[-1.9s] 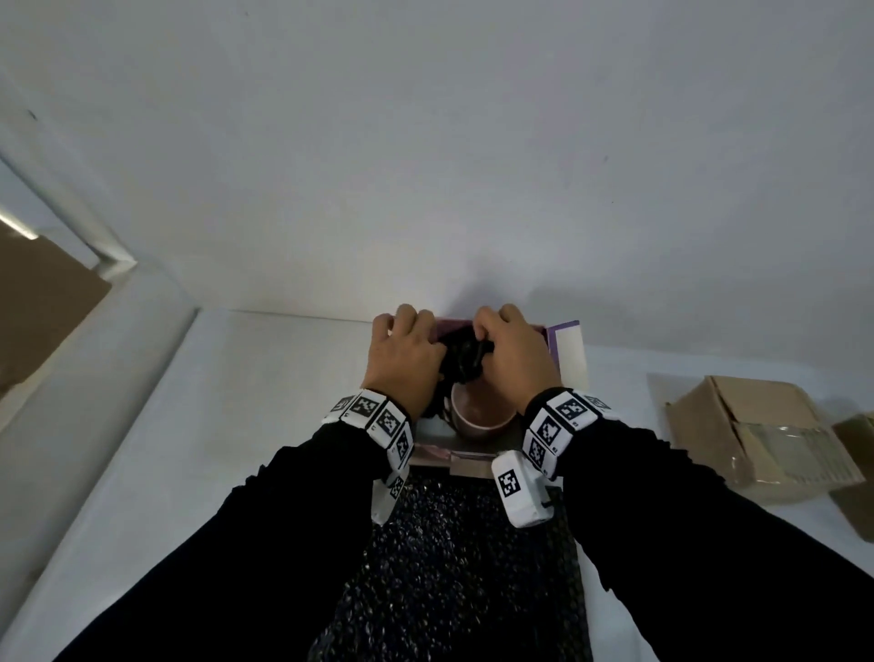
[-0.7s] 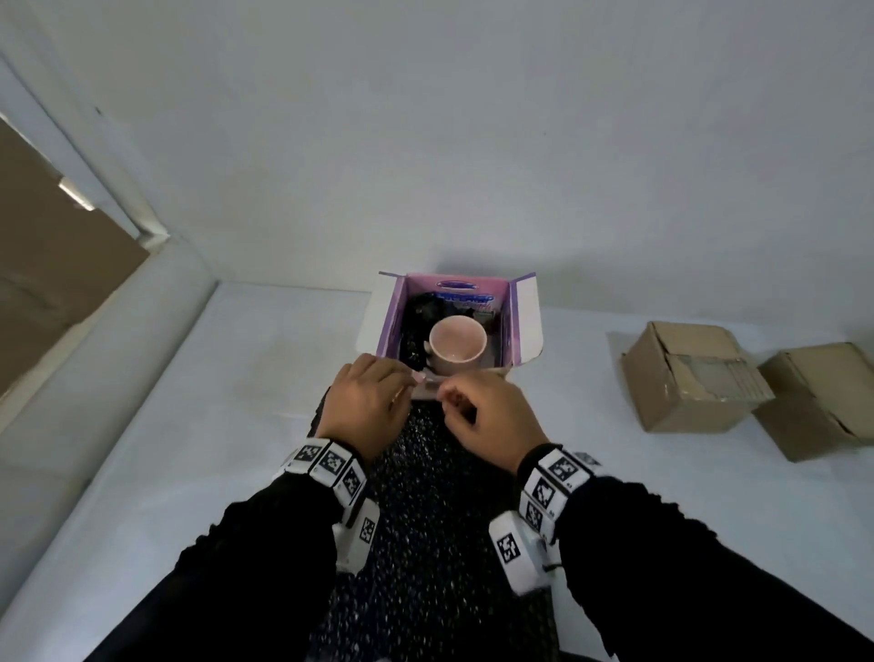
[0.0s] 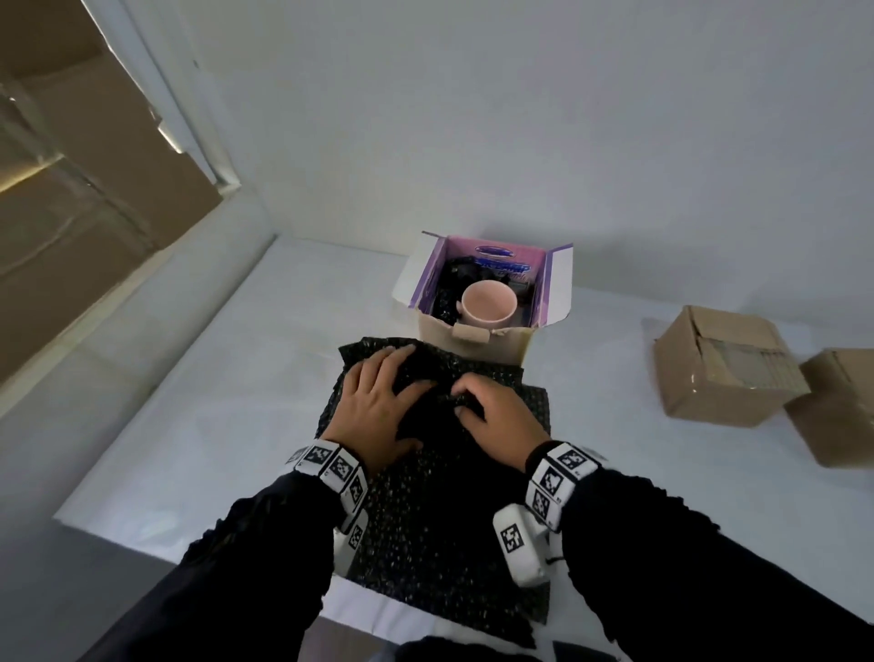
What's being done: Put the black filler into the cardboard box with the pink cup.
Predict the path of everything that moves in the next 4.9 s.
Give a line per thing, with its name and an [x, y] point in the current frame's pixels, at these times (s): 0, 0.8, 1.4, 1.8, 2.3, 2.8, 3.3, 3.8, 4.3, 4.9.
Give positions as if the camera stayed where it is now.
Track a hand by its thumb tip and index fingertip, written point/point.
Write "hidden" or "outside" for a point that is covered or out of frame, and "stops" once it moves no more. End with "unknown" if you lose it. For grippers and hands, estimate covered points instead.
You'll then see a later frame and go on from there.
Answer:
black bubble wrap sheet: [437, 471] [497, 313] [511, 250] [502, 280] [497, 279] [493, 276] [488, 268] [500, 275] stops
black bubble wrap sheet: hidden [458, 468] [458, 468] [458, 468] [458, 468] [458, 468] [458, 468] [458, 468] [436, 471] [472, 414]
left hand: [417, 446]/[431, 382] [464, 276]/[481, 275] [466, 243]/[482, 231] [474, 269]/[485, 268] [476, 284]/[489, 272] [481, 282]/[489, 280] [471, 290]/[486, 282] [437, 353]/[448, 326] [414, 471]/[419, 414] [469, 377]/[459, 353]
right hand: [459, 408]/[452, 396] [536, 278]/[525, 280] [557, 245]/[539, 232] [518, 275]/[514, 270] [506, 272]/[505, 274] [508, 272]/[507, 272] [503, 272]/[502, 275] [505, 377]/[494, 370] [492, 456]/[480, 450] [496, 368]/[506, 347]

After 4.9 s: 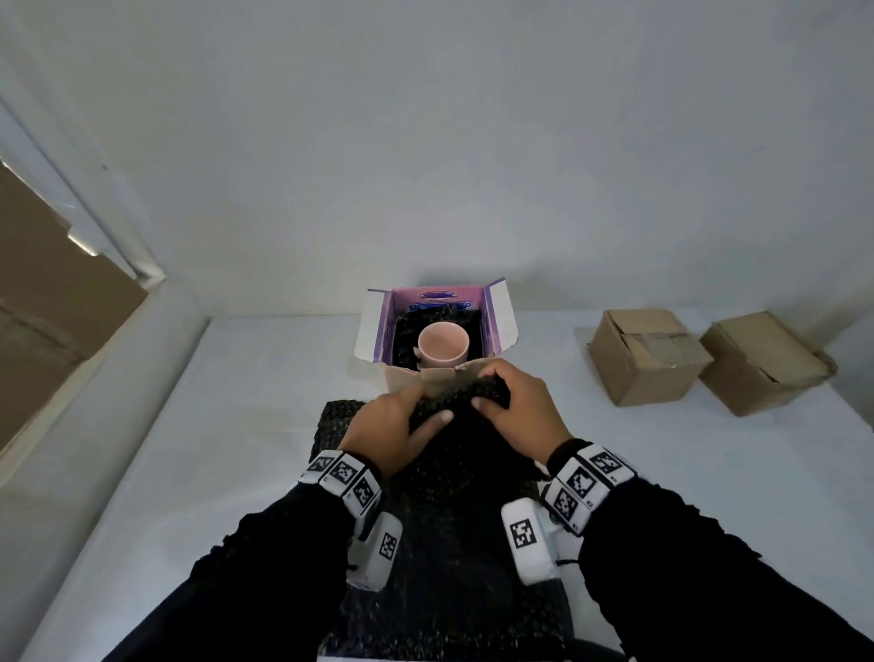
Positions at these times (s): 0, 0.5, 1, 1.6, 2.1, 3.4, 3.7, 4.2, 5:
black bubble wrap sheet: [451, 450] [470, 388] [466, 391] [439, 328] [434, 336] [369, 373] [362, 373] [406, 370] [433, 374]
left hand: [450, 415]/[433, 395] [409, 405]/[416, 384] [447, 414]/[448, 363] [410, 338]/[413, 327] [428, 361]/[447, 343] [447, 380]/[445, 378] [439, 380]/[446, 364] [407, 375]/[391, 342] [414, 366]/[427, 364]
right hand: [471, 401]/[476, 379] [529, 357]/[519, 341] [503, 419]/[511, 398] [545, 309]/[527, 292] [482, 310]/[480, 306] [477, 354]/[461, 324] [470, 344]/[470, 343] [446, 366]/[448, 358] [438, 375]/[438, 366]

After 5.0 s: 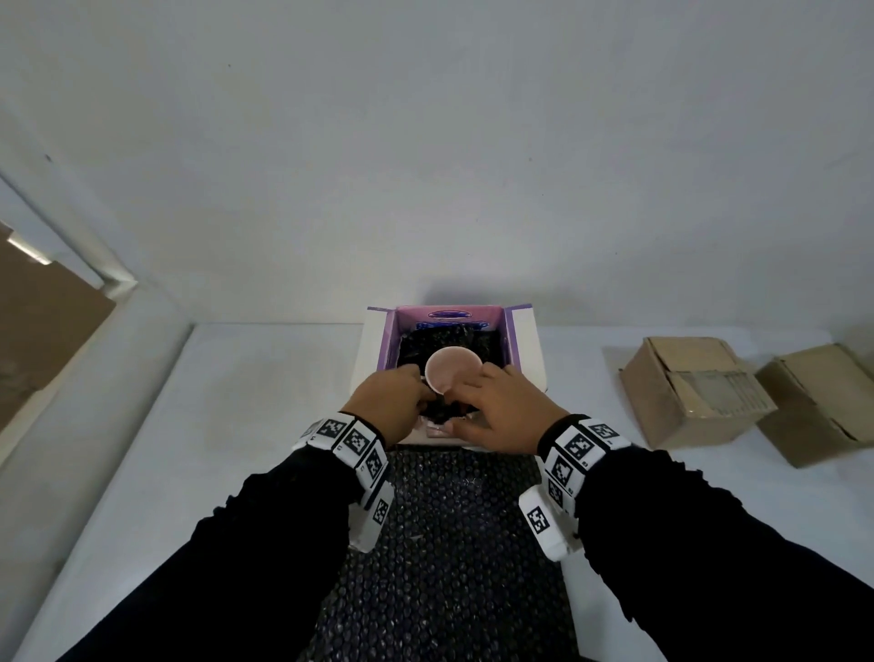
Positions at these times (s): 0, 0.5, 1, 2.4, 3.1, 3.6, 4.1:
black bubble wrap sheet: [441, 408] [451, 406] [466, 405] [418, 403] hidden hidden hidden
black bubble wrap sheet: [448, 557] [448, 557] [448, 557] [453, 574] [490, 484] [513, 412] [468, 381]
left hand: [419, 405]/[435, 399] [432, 401]/[437, 405] [444, 397]/[434, 396] [440, 582]/[431, 529] [482, 467]/[465, 428] [456, 441]/[454, 413] [414, 440]/[408, 405]
right hand: [448, 424]/[448, 403] [471, 403]/[500, 410] [484, 372]/[498, 373] [507, 528]/[505, 523] [529, 527]/[544, 448] [583, 408]/[566, 389] [538, 369]/[531, 371]

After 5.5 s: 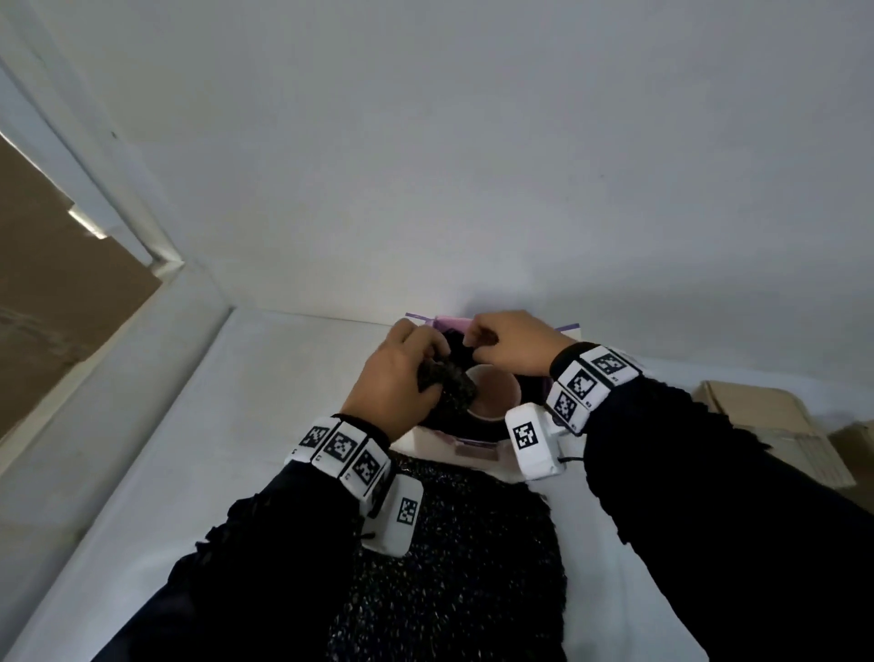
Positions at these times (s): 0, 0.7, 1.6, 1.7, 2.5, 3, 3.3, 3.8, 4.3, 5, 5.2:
black bubble wrap sheet: [448, 375] [450, 382] [447, 381] [448, 381] [446, 387] [446, 371] [435, 376] [433, 396] [433, 396] hidden hidden
black bubble wrap sheet: [457, 566] [457, 566] [457, 566] [457, 566] [457, 566] [457, 566] [457, 566] [436, 604] [448, 589] [500, 390] [482, 337]
left hand: [433, 389]/[446, 354] [437, 418]/[442, 421] [443, 369]/[447, 351] [444, 375]/[449, 353] [446, 383]/[460, 359] [469, 407]/[437, 397] [453, 463]/[438, 425] [448, 524]/[457, 484] [435, 559]/[457, 474] [388, 373]/[367, 363] [373, 284]/[380, 262]
right hand: [480, 353]/[468, 347] [443, 444]/[456, 443] [442, 434]/[448, 437] [441, 433]/[450, 436] [471, 377]/[496, 341] [485, 390]/[516, 391] [475, 429]/[507, 422] [516, 528]/[525, 505] [530, 580]/[527, 577] [587, 341]/[633, 363] [595, 280]/[595, 283]

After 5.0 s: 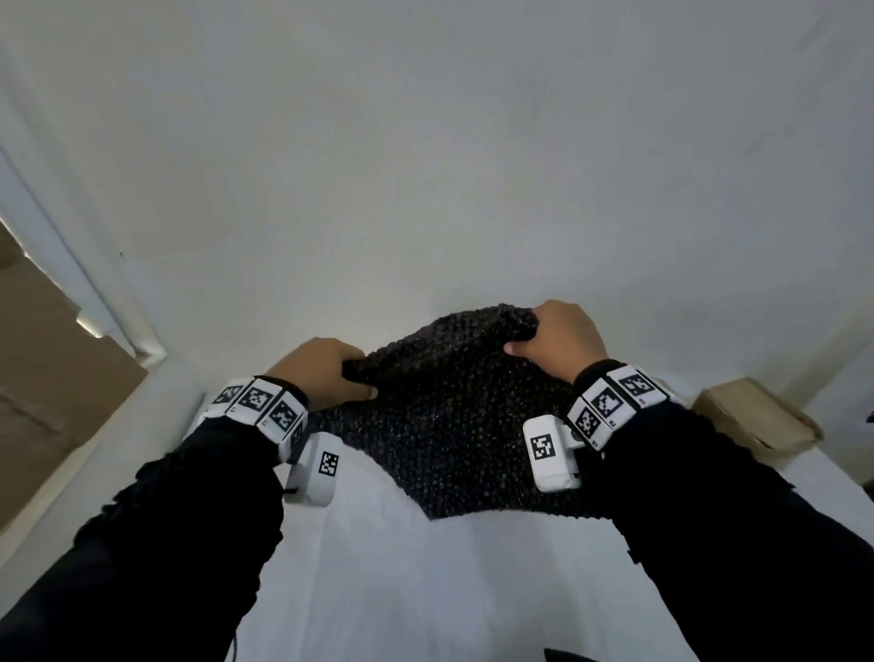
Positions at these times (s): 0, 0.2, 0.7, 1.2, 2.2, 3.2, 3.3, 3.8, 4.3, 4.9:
black bubble wrap sheet: [457, 410] [439, 366] [456, 330] [447, 377] [452, 382] [455, 403] [457, 401] [449, 403] [452, 411] [454, 418]
left hand: [376, 389]/[360, 383] [358, 327]/[361, 313] [383, 364]/[398, 333] [407, 440]/[418, 419] [434, 437]/[426, 431] [400, 392]/[373, 375] [407, 380]/[372, 362] [434, 401]/[430, 404] [418, 413]/[436, 390] [427, 421]/[425, 402]
right hand: [506, 343]/[534, 349] [502, 304]/[502, 307] [493, 343]/[504, 338] [476, 426]/[488, 423] [454, 445]/[473, 438] [512, 372]/[538, 390] [510, 378]/[526, 383] [486, 399]/[469, 394] [498, 391]/[479, 380] [481, 417]/[491, 415]

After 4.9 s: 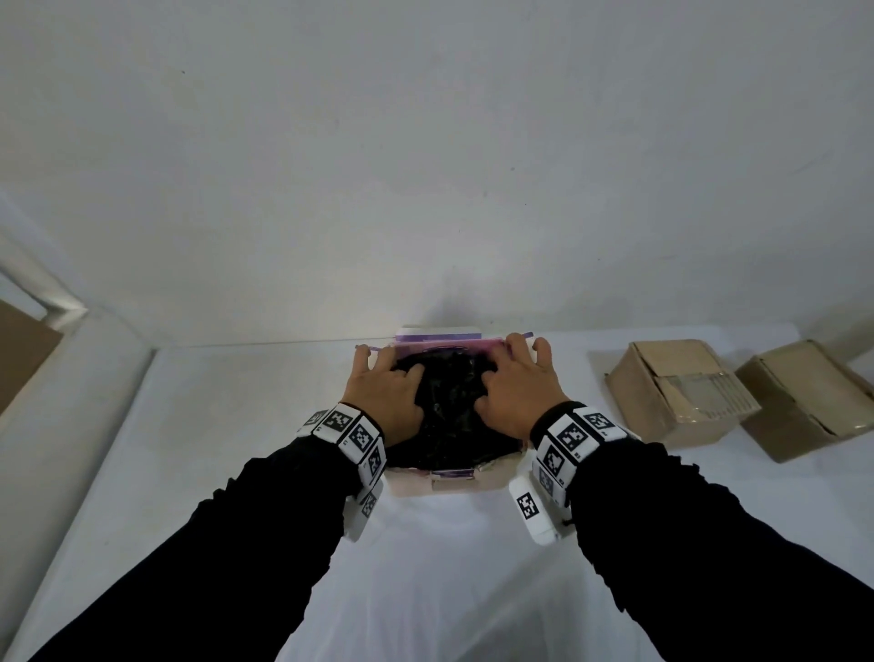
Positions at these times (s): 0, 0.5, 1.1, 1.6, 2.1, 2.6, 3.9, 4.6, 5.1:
black bubble wrap sheet: [451, 405] [447, 410] [431, 409] [441, 412] [440, 412] [440, 403] [424, 411] [411, 417] [416, 420]
open cardboard box with pink and purple lining: [451, 423] [451, 423] [451, 423] [451, 423] [451, 423] [451, 423] [451, 423] [427, 422] [429, 424]
left hand: [417, 401]/[416, 373] [423, 417]/[424, 371] [419, 414]/[412, 388] [417, 411]/[402, 402] [415, 407]/[410, 395] [441, 448]/[423, 435] [426, 476]/[387, 475] [382, 448]/[389, 394] [386, 453]/[388, 399]
right hand: [484, 398]/[496, 391] [483, 376]/[478, 381] [434, 409]/[445, 378] [465, 399]/[467, 380] [461, 399]/[450, 369] [462, 428]/[450, 426] [471, 439]/[441, 431] [423, 409]/[389, 376] [434, 410]/[410, 379]

